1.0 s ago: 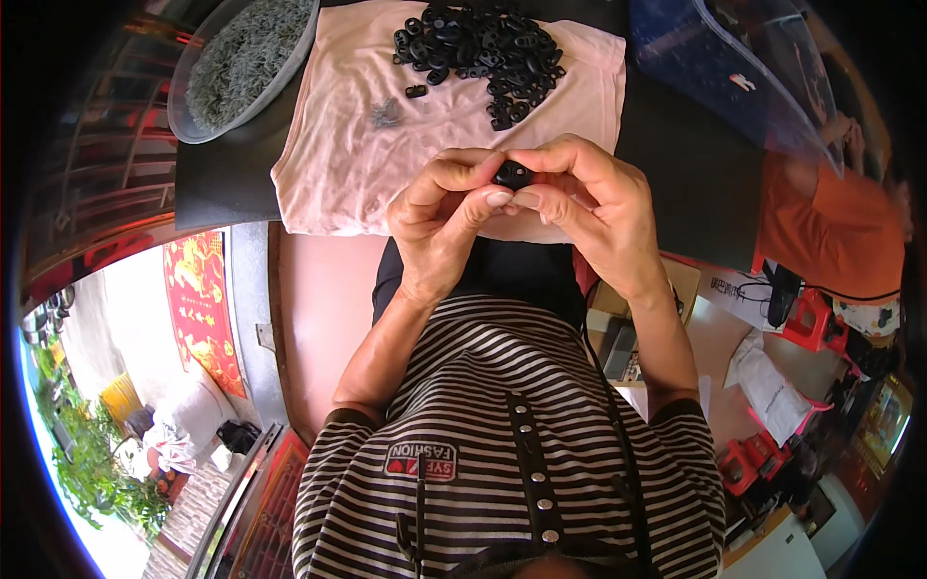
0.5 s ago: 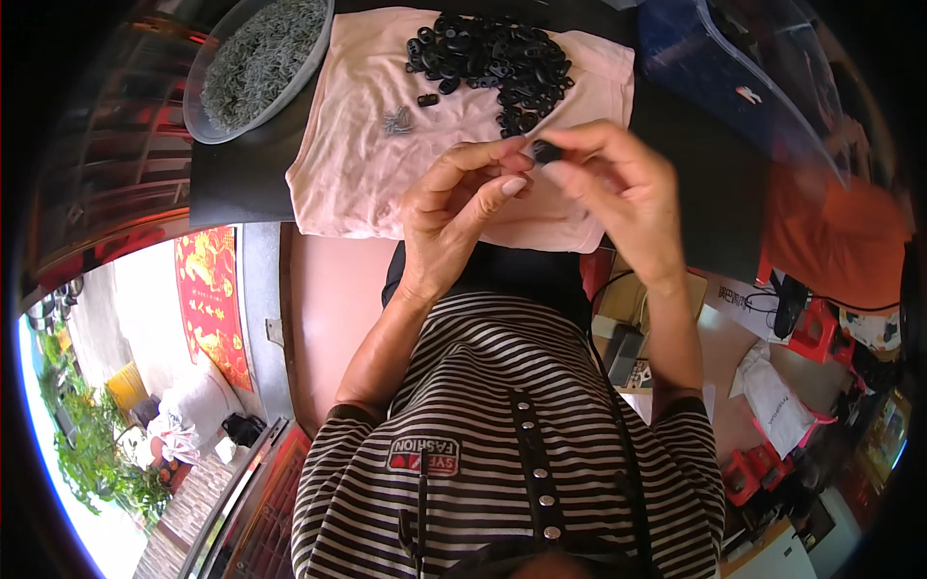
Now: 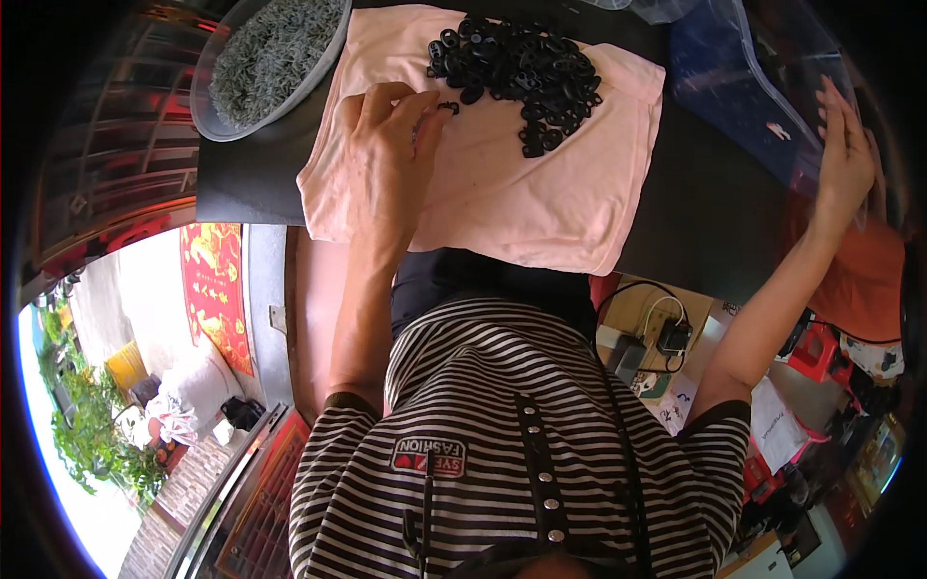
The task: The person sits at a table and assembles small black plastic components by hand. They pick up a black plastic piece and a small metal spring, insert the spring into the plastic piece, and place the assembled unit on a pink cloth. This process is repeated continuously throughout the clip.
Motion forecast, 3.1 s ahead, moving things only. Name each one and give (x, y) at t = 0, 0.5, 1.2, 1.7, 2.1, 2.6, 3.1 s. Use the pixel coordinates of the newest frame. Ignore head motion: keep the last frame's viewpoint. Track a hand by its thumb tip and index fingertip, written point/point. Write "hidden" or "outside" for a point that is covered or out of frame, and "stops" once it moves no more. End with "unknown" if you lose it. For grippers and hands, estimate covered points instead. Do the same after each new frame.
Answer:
small black plastic piece: (449, 107) (438, 109) (451, 207) (474, 186) (498, 178) stops
small metal spring: hidden hidden hidden (486, 186) (519, 178) (513, 181) (508, 182)
left hand: (439, 117)/(435, 102) (438, 121)/(432, 107) (451, 216)/(452, 192) (462, 194)/(471, 172) (488, 185)/(496, 169) (487, 186)/(504, 178) (487, 188)/(504, 185)
right hand: (832, 101)/(828, 84) (810, 101)/(818, 89) (466, 126)/(471, 125) (507, 188)/(499, 178) (536, 188)/(532, 176) (532, 186)/(528, 173) (527, 186)/(523, 173)

